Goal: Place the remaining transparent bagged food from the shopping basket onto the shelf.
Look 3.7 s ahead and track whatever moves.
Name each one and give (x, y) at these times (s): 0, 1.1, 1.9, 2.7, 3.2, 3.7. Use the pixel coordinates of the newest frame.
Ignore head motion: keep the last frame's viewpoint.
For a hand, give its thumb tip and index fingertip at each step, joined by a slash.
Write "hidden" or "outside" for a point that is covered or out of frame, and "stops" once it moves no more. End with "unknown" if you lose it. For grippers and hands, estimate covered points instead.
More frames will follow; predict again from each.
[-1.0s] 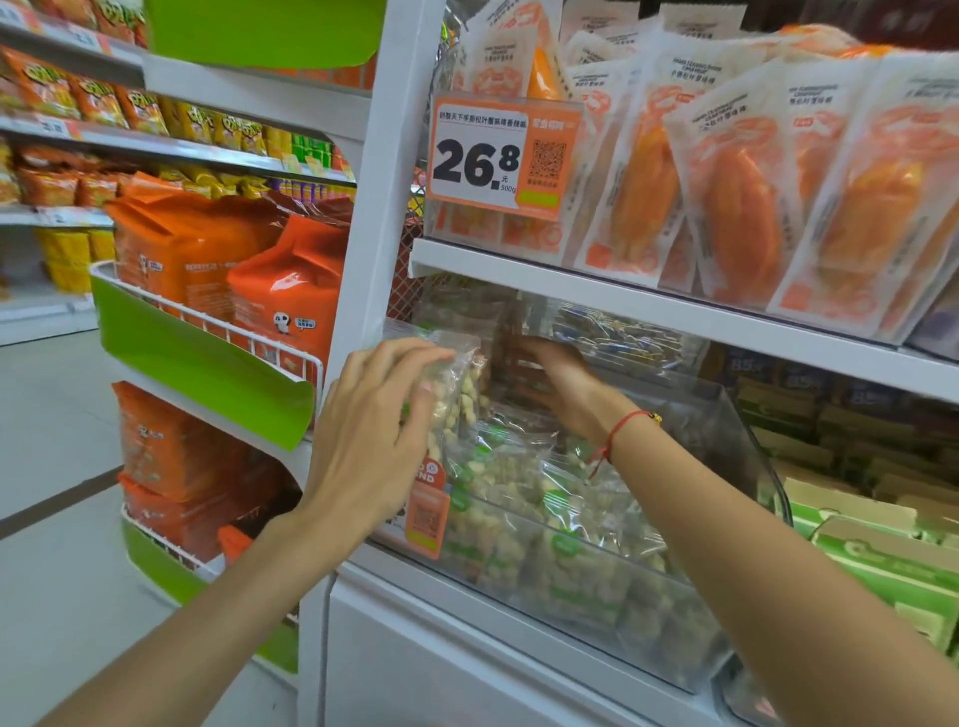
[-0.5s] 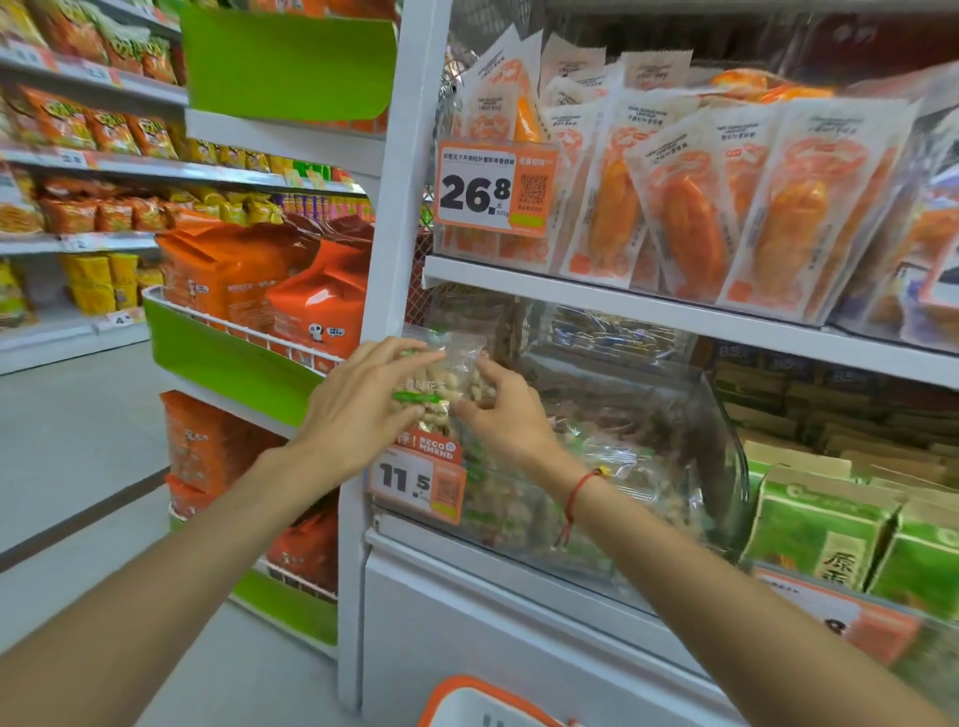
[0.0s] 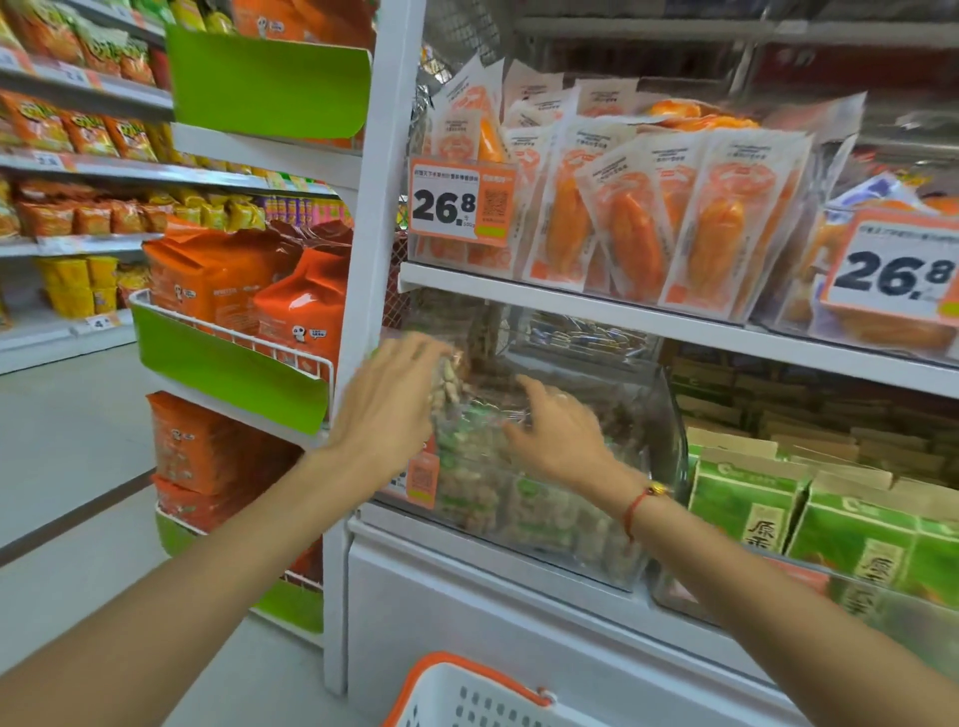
transparent bag of pale nuts with green label: (427, 390) (402, 388) (415, 383) (407, 387) stops
left hand: (415, 398)/(453, 345) (533, 397)/(524, 389) (382, 396)/(415, 329) (518, 425)/(554, 374) (749, 511)/(771, 431) (901, 540)/(908, 425)
right hand: (504, 417)/(521, 371) (558, 407)/(562, 397) (427, 394)/(453, 360) (623, 488)/(615, 429) (831, 536)/(806, 449) outside

